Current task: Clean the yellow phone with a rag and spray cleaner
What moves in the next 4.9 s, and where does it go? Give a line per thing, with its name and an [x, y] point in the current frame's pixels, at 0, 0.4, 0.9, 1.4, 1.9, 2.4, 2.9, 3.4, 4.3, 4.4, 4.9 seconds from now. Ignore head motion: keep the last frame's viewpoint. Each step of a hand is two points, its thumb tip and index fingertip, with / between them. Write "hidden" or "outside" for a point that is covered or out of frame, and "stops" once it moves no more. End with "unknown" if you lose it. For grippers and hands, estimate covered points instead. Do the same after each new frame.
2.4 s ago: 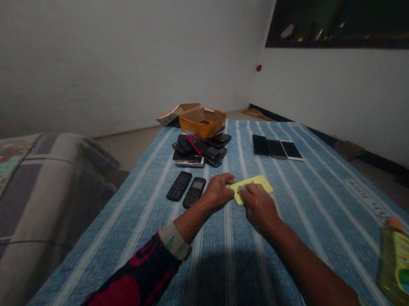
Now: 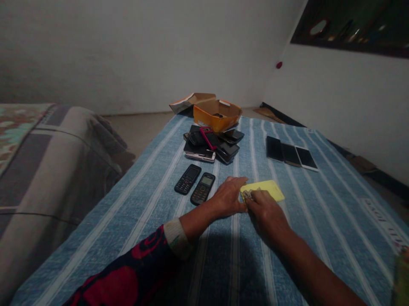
small grey rag: [247, 196] [246, 197] [245, 195] [247, 198] [251, 200] [248, 198] [248, 199] [253, 203] [244, 196] [243, 191] [244, 195]
right hand: [247, 203]/[242, 201] [246, 204]/[241, 202] [245, 204]/[241, 204] [249, 206]/[243, 206] [253, 212]/[246, 208] [248, 206]/[243, 205] [249, 206]/[245, 208] [256, 210]/[249, 210] [247, 197]/[244, 198] stops

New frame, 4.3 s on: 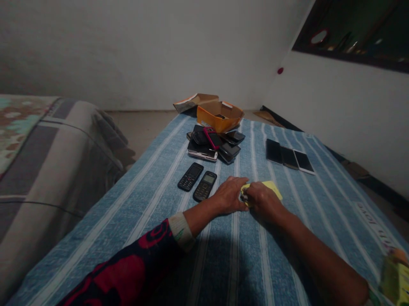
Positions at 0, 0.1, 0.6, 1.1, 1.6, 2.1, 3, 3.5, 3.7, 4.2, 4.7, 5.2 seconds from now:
small grey rag: [243, 195] [243, 190] [243, 194] [243, 187] [243, 192] [243, 188] [241, 189] [242, 193] [241, 190] [240, 187] [241, 191] [247, 179]
left hand: [247, 210]/[251, 182] [247, 210]/[251, 184] [246, 211]/[250, 180] [247, 210]/[249, 178] [246, 211]/[248, 179] [246, 210]/[248, 179] [246, 209]/[246, 174] stops
right hand: [247, 196]/[244, 197] [247, 193]/[243, 194] [246, 193]/[242, 194] [247, 193]/[243, 194] [246, 192]/[242, 194] [245, 191]/[239, 192] [243, 189]/[239, 191] [244, 190]/[241, 193] [244, 189]/[239, 191] [242, 188]/[238, 190] [244, 189]/[240, 192] [250, 179]/[244, 180]

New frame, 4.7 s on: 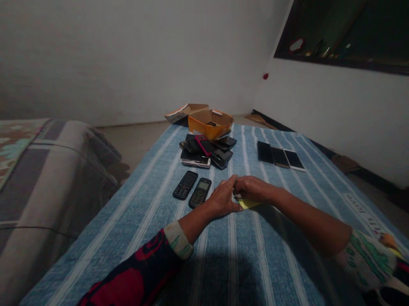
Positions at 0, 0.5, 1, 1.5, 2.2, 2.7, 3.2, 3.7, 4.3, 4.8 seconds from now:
small grey rag: [237, 195] [241, 182] [239, 197] [240, 194] [249, 189] [244, 192] [238, 186] [246, 188] [263, 185] [266, 186]
right hand: [240, 192]/[236, 196] [244, 182]/[239, 184] [243, 206]/[233, 204] [243, 201]/[234, 194] [253, 202]/[241, 190] [251, 203]/[240, 192] [240, 197]/[231, 186] [249, 196]/[241, 186] [263, 186]/[257, 180] [268, 184]/[263, 179]

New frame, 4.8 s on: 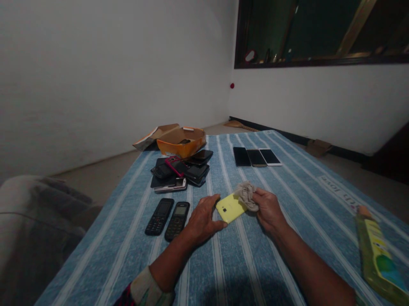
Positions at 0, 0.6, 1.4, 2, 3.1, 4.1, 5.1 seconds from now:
yellow phone: [235, 205] [237, 204] [237, 204] [237, 205] [237, 205] [236, 205] [242, 200]
small grey rag: [247, 196] [230, 204] [236, 198] [242, 194] [243, 195] [241, 196] [233, 200]
left hand: [222, 225]/[222, 197] [224, 224]/[223, 198] [225, 224]/[224, 199] [225, 224]/[225, 200] [232, 227]/[225, 204] [232, 227]/[225, 204] [234, 218]/[231, 201]
right hand: [247, 193]/[243, 189] [232, 215]/[222, 207] [238, 210]/[227, 202] [238, 201]/[232, 197] [243, 201]/[235, 195] [241, 205]/[231, 199] [237, 212]/[228, 208]

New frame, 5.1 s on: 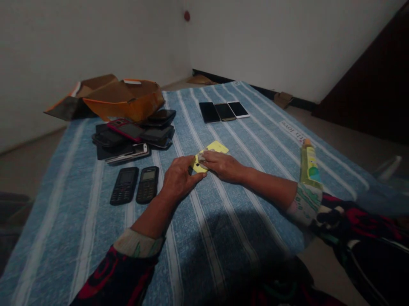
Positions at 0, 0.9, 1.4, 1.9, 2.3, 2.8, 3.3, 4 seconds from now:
small grey rag: [201, 158] [203, 151] [195, 152] [208, 142] [210, 150] [222, 143] [224, 142] [198, 157]
left hand: [204, 174]/[199, 160] [205, 174]/[194, 163] [203, 172]/[194, 157] [199, 171]/[196, 153] [198, 172]/[194, 153] [196, 174]/[192, 155] [195, 175]/[191, 155] [201, 174]/[194, 165]
right hand: [206, 169]/[198, 167] [203, 159]/[198, 159] [197, 158]/[194, 158] [209, 143]/[208, 147] [209, 148]/[207, 151] [227, 143]/[219, 146] [228, 143]/[219, 143] [201, 164]/[192, 160]

